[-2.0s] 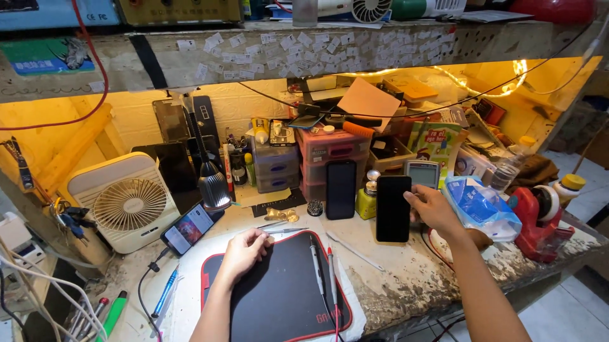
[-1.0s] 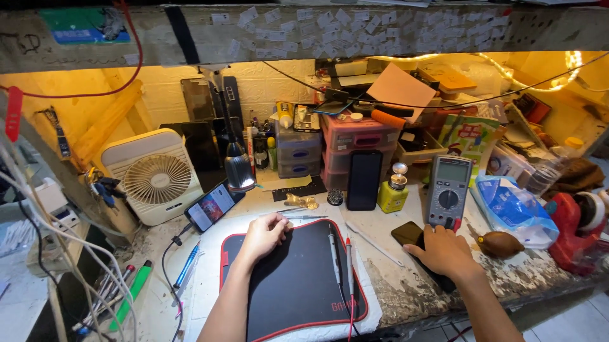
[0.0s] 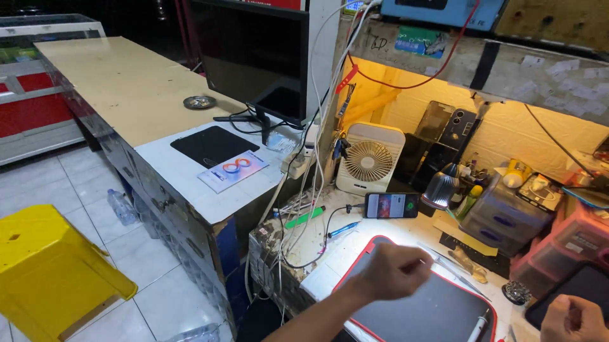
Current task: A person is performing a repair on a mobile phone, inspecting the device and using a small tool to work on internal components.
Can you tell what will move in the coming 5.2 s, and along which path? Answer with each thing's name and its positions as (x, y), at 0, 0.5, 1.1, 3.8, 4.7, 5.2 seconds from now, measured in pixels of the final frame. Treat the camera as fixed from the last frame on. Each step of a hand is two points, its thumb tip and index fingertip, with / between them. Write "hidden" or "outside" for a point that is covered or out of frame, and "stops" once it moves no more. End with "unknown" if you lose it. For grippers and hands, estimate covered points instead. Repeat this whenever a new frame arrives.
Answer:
black smartphone in a thick case: (576, 288) (576, 288) (576, 288) (576, 288) (576, 288) outside
white charging cable: hidden (318, 121) (304, 71) (326, 152) (297, 300) (285, 231)
left hand: (425, 263)/(426, 272) (327, 122)/(320, 116) (303, 71)/(310, 80) (350, 36)/(360, 21) (370, 319)/(375, 311) (370, 315)/(372, 299)
right hand: (562, 294)/(561, 303) (560, 291)/(555, 300) (556, 293)/(550, 302) (563, 298)/(556, 302) (590, 311)/(602, 311) (543, 286)/outside

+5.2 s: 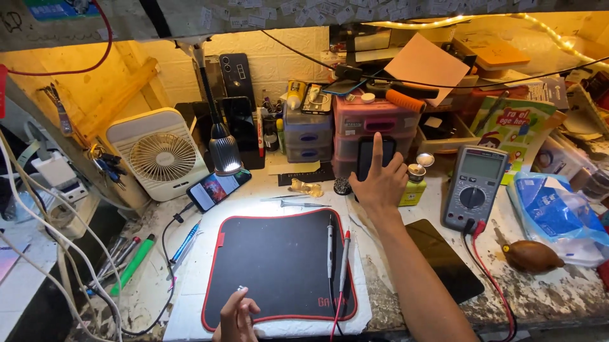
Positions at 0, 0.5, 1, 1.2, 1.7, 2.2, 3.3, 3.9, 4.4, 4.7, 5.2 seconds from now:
black smartphone in a thick case: (372, 157) (344, 181) (300, 221) (300, 221) (300, 223) (299, 224) (297, 226) (294, 228) (295, 229) (299, 227) (320, 203)
white charging cable: (86, 318) outside outside outside outside outside outside outside outside outside (215, 305)
left hand: (247, 305)/(242, 290) (281, 273)/(287, 268) (284, 273)/(284, 265) (283, 273)/(282, 266) (283, 272)/(283, 267) (283, 273)/(283, 270) (284, 275)/(287, 279) (282, 276)/(285, 281) (283, 276)/(286, 283) (292, 273)/(267, 253) (319, 217)/(312, 195)
right hand: (352, 174)/(379, 134) (332, 183)/(381, 144) (297, 214)/(326, 180) (298, 215)/(326, 181) (298, 219)/(326, 182) (296, 218)/(325, 183) (294, 224)/(320, 184) (292, 228)/(316, 187) (291, 227)/(318, 187) (291, 224)/(323, 185) (312, 191)/(350, 185)

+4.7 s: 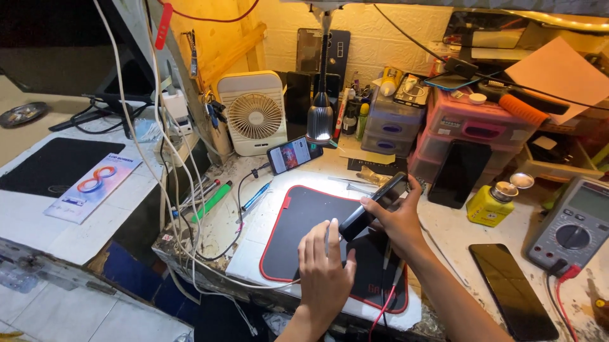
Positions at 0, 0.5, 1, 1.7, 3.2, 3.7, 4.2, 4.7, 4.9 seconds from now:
black smartphone in a thick case: (374, 206) (395, 190) (389, 161) (381, 145) (381, 150) (376, 148) stops
white charging cable: (243, 282) (278, 253) (271, 190) (258, 192) stops
left hand: (351, 249)/(335, 222) (391, 204)/(390, 181) (371, 147)/(380, 139) (358, 134)/(376, 123) (353, 161)/(374, 130) (348, 161)/(346, 159) (338, 191)/(336, 190) (346, 194)/(343, 195) (349, 194)/(346, 196)
right hand: (365, 202)/(403, 175) (390, 178)/(427, 183) (440, 175)/(426, 168) (444, 179)/(431, 170) (433, 178)/(418, 170) (416, 179)/(407, 174) (400, 206)/(411, 214) (396, 210)/(410, 223) (404, 208)/(414, 219)

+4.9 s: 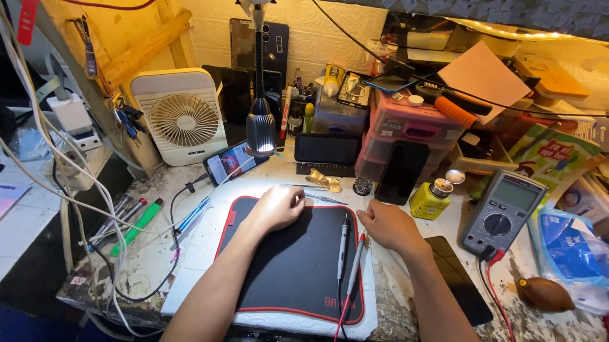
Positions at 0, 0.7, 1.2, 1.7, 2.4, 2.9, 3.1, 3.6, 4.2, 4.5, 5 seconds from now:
glossy black smartphone with rear fingerprint sensor: (231, 93) (231, 93) (231, 93) (231, 93) (231, 93) (221, 83) (234, 81) (326, 161) (319, 182) (318, 181) (310, 181)
pair of multimeter probes: (350, 255) (348, 260) (363, 254) (364, 246) stops
left hand: (303, 201)/(300, 203) (315, 215)/(313, 216) (305, 213)/(300, 213) (317, 225)/(313, 225) (313, 228)/(310, 229) (307, 232)/(306, 229) (309, 227)/(304, 229) (281, 172)/(301, 183) (277, 173)/(289, 181) (278, 168)/(292, 176) (273, 166)/(283, 171)
right hand: (360, 213)/(369, 223) (339, 236)/(361, 235) (356, 256)/(362, 245) (319, 198)/(328, 195) (229, 80)/(236, 65) (228, 65)/(233, 61) (257, 53)/(262, 60) (361, 141)/(361, 145) (360, 182)/(356, 176) (360, 185)/(353, 178) (352, 189)/(346, 183)

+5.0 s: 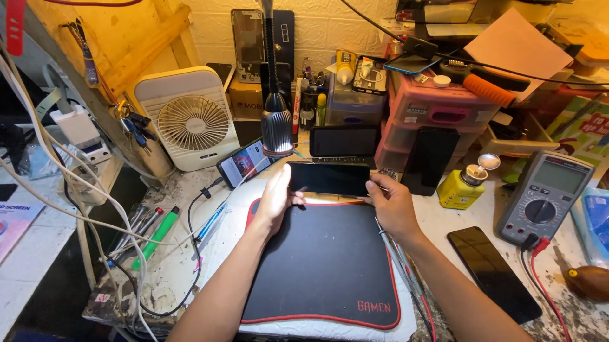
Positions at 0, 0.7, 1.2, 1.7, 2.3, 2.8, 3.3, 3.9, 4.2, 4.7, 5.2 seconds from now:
glossy black smartphone with rear fingerprint sensor: (328, 179) (316, 192) (303, 190) (300, 194) (298, 195) (297, 194) (298, 195) (314, 192) (350, 175) (353, 175) (357, 193)
left hand: (287, 165)/(298, 169) (296, 172)/(268, 146) (284, 168)/(277, 145) (285, 172)/(324, 179) (285, 168)/(323, 173) (288, 170)/(314, 168) (288, 168)/(313, 169) (295, 169)/(314, 163) (305, 179)/(307, 163) (309, 184)/(312, 178) (301, 191)/(304, 199)
right hand: (374, 184)/(366, 178) (340, 213)/(327, 197) (323, 227)/(315, 210) (320, 231)/(310, 223) (321, 227)/(311, 209) (320, 230)/(311, 205) (322, 231)/(312, 205) (334, 217)/(325, 204) (372, 190)/(361, 185) (377, 183)/(372, 178) (347, 194)/(351, 189)

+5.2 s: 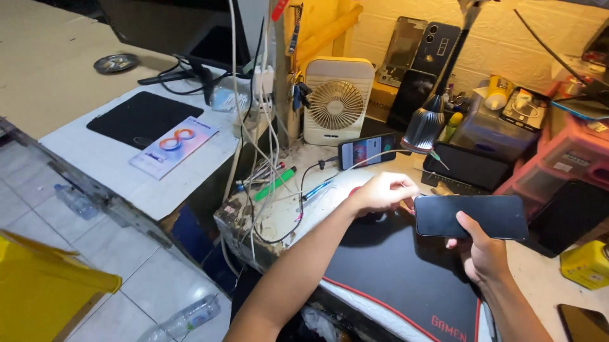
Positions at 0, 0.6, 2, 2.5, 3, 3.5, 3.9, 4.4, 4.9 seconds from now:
glossy black smartphone with rear fingerprint sensor: (470, 217) (496, 224) (499, 221) (499, 222) (500, 222) (496, 223) (493, 223) (488, 221) (481, 222)
white charging cable: (226, 255) (226, 255) (217, 244) (203, 255) (240, 244) (233, 258) (223, 261) stops
thin white charging cable: (254, 252) (254, 252) (254, 252) (254, 252) (254, 252) (254, 252) (254, 252) (265, 270) (270, 293)
left hand: (417, 192)/(415, 199) (266, 261)/(260, 252) (222, 262)/(229, 257) (184, 231)/(207, 232) (226, 238)/(239, 236) (220, 246)/(233, 241) (280, 295)/(289, 298) (305, 324)/(303, 306) outside
right hand: (459, 213)/(464, 211) (500, 221)/(503, 235) (505, 218)/(502, 228) (504, 220)/(505, 232) (505, 219)/(512, 238) (499, 219)/(504, 231) (496, 219)/(502, 234) (490, 219)/(491, 228) (484, 218)/(469, 207)

